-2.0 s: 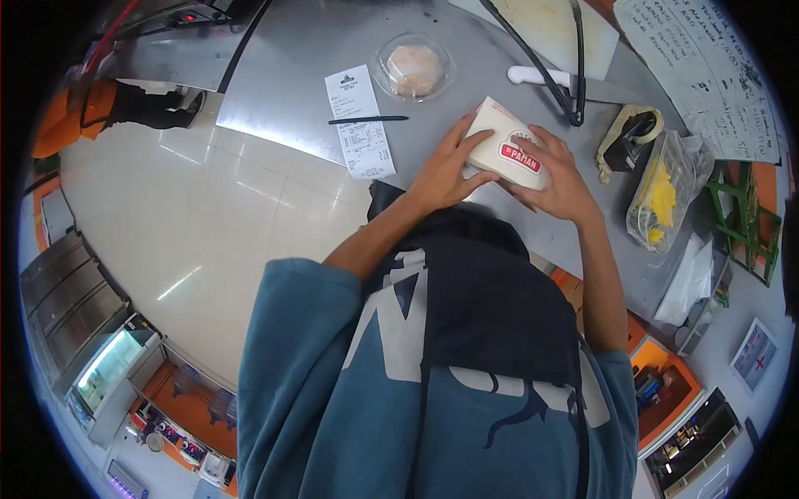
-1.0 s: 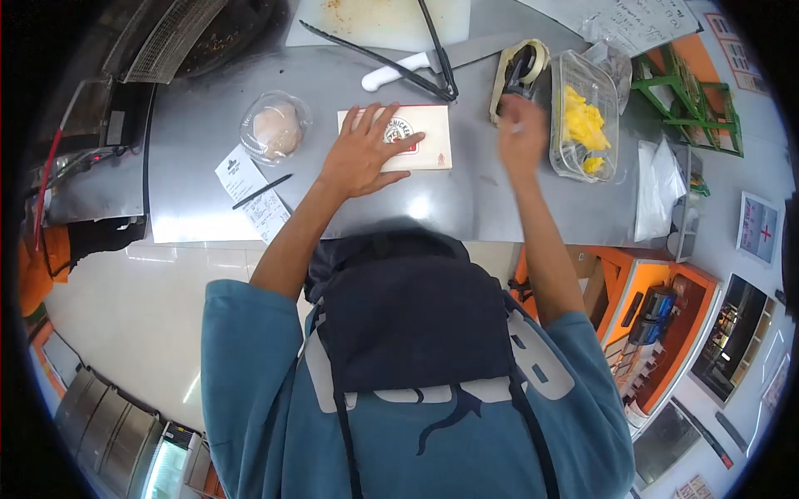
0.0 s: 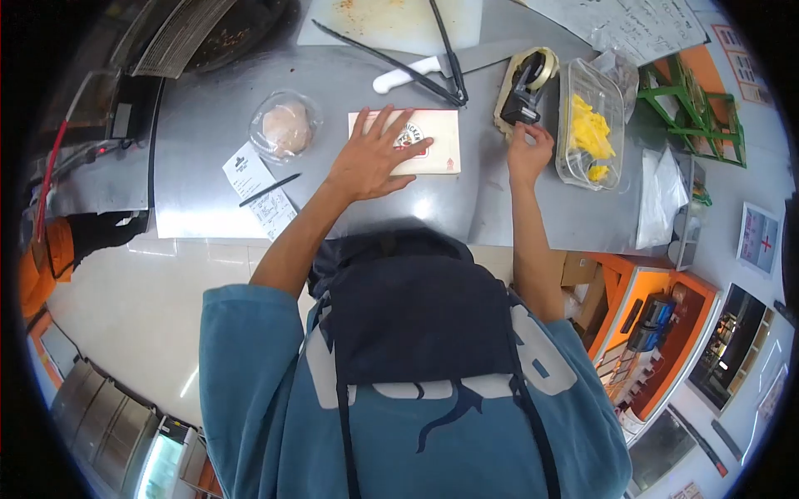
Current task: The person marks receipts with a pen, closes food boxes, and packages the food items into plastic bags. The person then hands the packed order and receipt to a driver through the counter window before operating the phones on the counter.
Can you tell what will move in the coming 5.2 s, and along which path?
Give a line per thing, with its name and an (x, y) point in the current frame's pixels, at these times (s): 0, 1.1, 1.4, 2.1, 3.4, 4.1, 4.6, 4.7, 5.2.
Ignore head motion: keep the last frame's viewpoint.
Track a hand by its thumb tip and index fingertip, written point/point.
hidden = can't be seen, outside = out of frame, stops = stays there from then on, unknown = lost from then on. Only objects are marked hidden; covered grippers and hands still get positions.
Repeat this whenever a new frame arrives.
left hand: (414, 175)/(431, 141) (401, 173)/(417, 145) (404, 159)/(412, 141) (403, 160)/(413, 141) (398, 177)/(415, 145) (396, 175)/(414, 142) (397, 177)/(413, 143) (397, 177)/(413, 144) (404, 135)/(407, 118)
right hand: (524, 126)/(528, 127) (410, 173)/(423, 156) (410, 173)/(422, 156) (407, 179)/(418, 169) (407, 173)/(420, 164) (408, 170)/(425, 167) (407, 176)/(421, 176) (408, 177)/(421, 176) (396, 184)/(418, 165)

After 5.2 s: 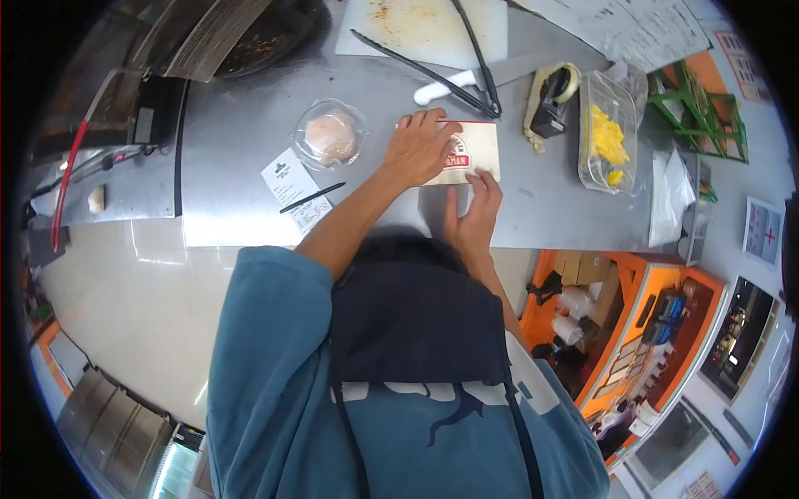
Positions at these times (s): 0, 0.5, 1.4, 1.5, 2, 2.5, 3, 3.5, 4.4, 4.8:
round clear food container: (330, 135) (330, 135) (332, 153) (339, 154) (346, 157) stops
clear plastic bag: hidden hidden hidden hidden hidden hidden (672, 190) (683, 193) (702, 257) (662, 291)
black pen: (312, 197) (311, 197) (292, 172) (289, 171) hidden hidden hidden hidden hidden hidden
left hand: (452, 146)/(453, 131) (294, 212)/(281, 195) (301, 162)/(299, 137) (313, 158)/(307, 134) (490, 241)/(494, 232) (612, 286)/(608, 283) (675, 184)/(679, 174) (689, 180)/(688, 176) (707, 246)/(704, 251) (665, 274)/(662, 268)
right hand: (445, 192)/(465, 175) (424, 196)/(446, 154) (317, 194)/(361, 137) (328, 208)/(366, 155) (500, 299)/(498, 305) (445, 339)/(439, 340) (528, 339)/(522, 340) (578, 331)/(573, 331) (690, 288)/(683, 268) (662, 272)/(650, 255)

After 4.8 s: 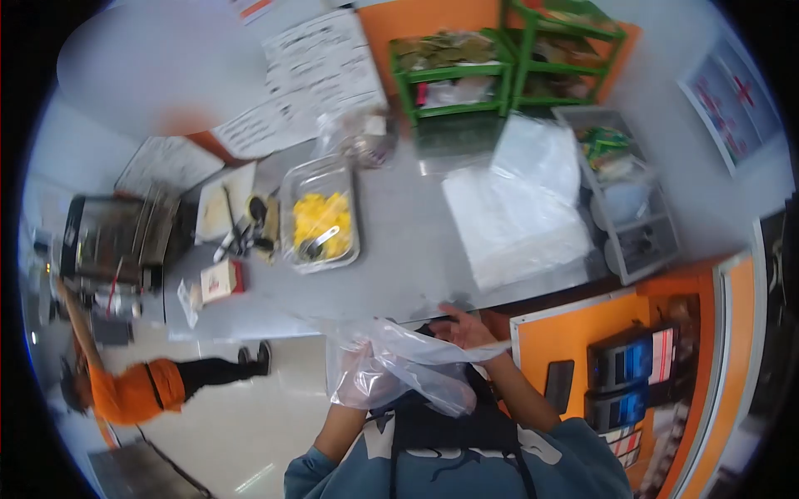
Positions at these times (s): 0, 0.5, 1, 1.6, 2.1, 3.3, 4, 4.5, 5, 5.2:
clear plastic bag: (399, 362) (318, 328) (309, 334) (312, 313) (279, 349) (321, 365) (341, 357) (337, 350) (336, 349) (329, 361)
bunch of small white packets: hidden hidden hidden hidden hidden (426, 116) (458, 50) (451, 50) (372, 199) (316, 264)
left hand: (352, 335)/(374, 327) (304, 327)/(317, 313) (284, 335)/(290, 321) (307, 304)/(303, 298) (247, 349)/(243, 343) (290, 376)/(290, 377) (305, 358)/(306, 360) (303, 354)/(305, 356) (303, 361)/(304, 360) (301, 374)/(299, 374)
right hand: (453, 332)/(442, 311) (397, 351)/(368, 319) (352, 308)/(350, 298) (303, 312)/(323, 303) (451, 56)/(453, 49) (444, 126)/(445, 118) (472, 69)/(479, 71) (458, 63)/(472, 65) (372, 203)/(391, 211) (315, 253)/(319, 265)

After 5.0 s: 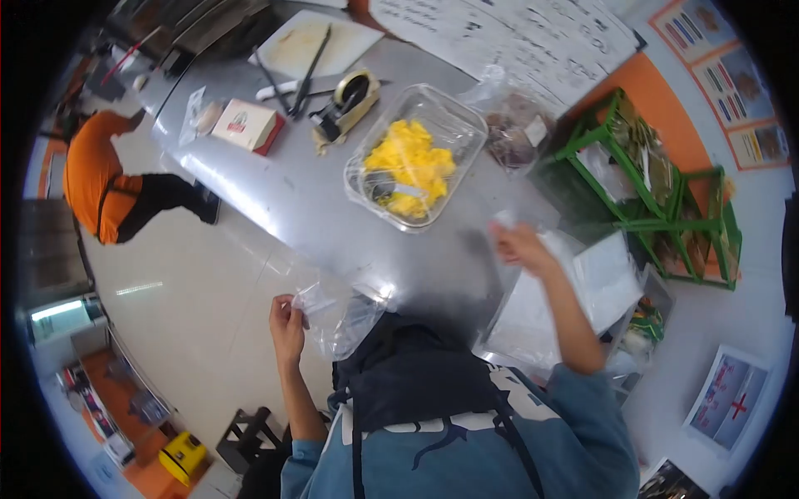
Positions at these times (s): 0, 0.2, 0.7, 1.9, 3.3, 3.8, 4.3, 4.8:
cream and red food box: (247, 126) (247, 126) (247, 126) (247, 126) (247, 126) (237, 140) (222, 189) (171, 268)
clear plastic bag: (340, 314) (325, 323) (254, 297) (205, 216) (177, 288) (186, 335) (177, 291) (150, 247)
bunch of small white packets: (504, 230) (402, 237) (308, 188) (294, 178) stops
left hand: (296, 304)/(296, 301) (284, 315)/(282, 314) (225, 290)/(226, 293) (199, 247)/(195, 233) (139, 309)/(138, 312) (171, 339)/(165, 338) (164, 270)/(160, 257) (148, 229)/(153, 228)
right hand: (493, 223)/(499, 243) (398, 215)/(391, 229) (305, 197)/(303, 189) (216, 184)/(214, 176) (173, 239)/(174, 229) (232, 159)/(228, 116) (220, 212)/(201, 167) (184, 284)/(153, 246)

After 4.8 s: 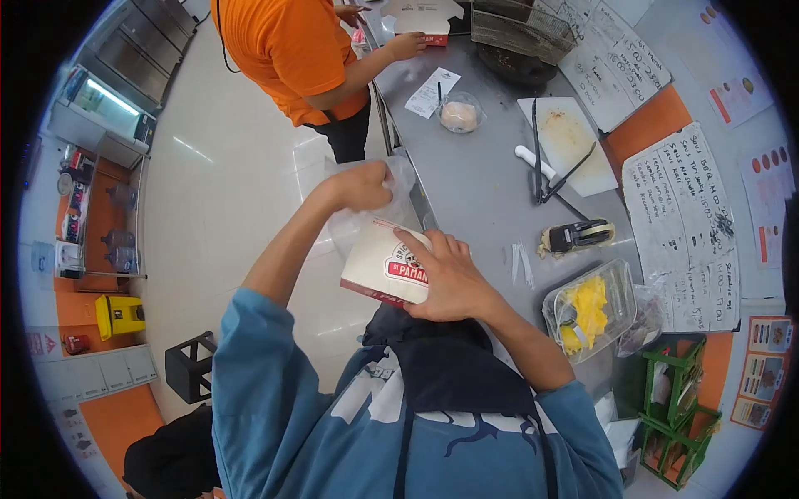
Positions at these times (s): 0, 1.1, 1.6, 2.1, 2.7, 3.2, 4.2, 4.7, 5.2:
cream and red food box: (392, 264) (497, 187) (469, 203) (476, 213) (489, 208) stops
round clear food container: (459, 115) (459, 115) (459, 115) (459, 115) (459, 106) (463, 122) (472, 152) (497, 164) (514, 156)
clear plastic bag: (368, 210) (507, 218) (477, 239) (481, 210) (473, 145) (472, 123) (489, 128) (496, 128) (524, 133)
left hand: (389, 193)/(384, 191) (489, 315)/(490, 296) (446, 193)/(434, 169) (447, 132)/(454, 111) (450, 121)/(456, 118) (453, 118)/(468, 123) (475, 103)/(480, 102) (472, 107)/(477, 110) (461, 102)/(488, 89)
right hand: (413, 303)/(403, 230) (480, 216)/(544, 187) (457, 229)/(493, 191) (469, 240)/(495, 192) (459, 93)/(477, 79) (455, 120)/(477, 94) (481, 175)/(487, 136) (480, 195)/(512, 184) (532, 202)/(550, 207)

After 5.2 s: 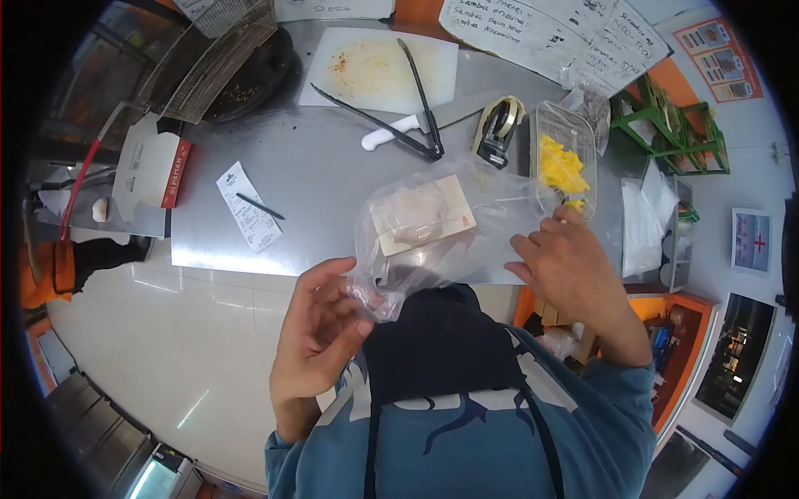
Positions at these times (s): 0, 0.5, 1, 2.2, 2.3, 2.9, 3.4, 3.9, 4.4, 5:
cream and red food box: (422, 215) (422, 215) (417, 226) (404, 244) (403, 244) (407, 239) (446, 263) (484, 266) (486, 255) (486, 255)
round clear food container: (411, 212) (411, 212) (433, 238) (428, 248) (426, 251) (434, 257) (508, 270) (532, 268) (523, 263) (523, 263)
clear plastic bag: (431, 231) (422, 238) (425, 242) (417, 255) (415, 255) (426, 253) (485, 280) (512, 281) (517, 266) (553, 266)
white paper receipt: (248, 207) (248, 207) (248, 207) (248, 207) (248, 207) (248, 207) (248, 207) (248, 207) (250, 200) (487, 222)
left hand: (369, 325)/(344, 254) (390, 283)/(374, 208) (396, 225)/(395, 226) (394, 301)/(391, 243) (392, 286)/(394, 243) (435, 271)/(433, 245) (500, 292)/(502, 266) (433, 276)/(417, 230) (267, 216)/(257, 222) (492, 245)/(468, 216)
right hand: (512, 273)/(529, 256) (484, 232)/(465, 177) (463, 217)/(457, 205) (460, 226)/(453, 233) (461, 222)/(451, 233) (449, 263)/(447, 242) (513, 290)/(510, 272) (533, 287)/(532, 264) (583, 255)/(576, 244) (605, 213)/(599, 202)

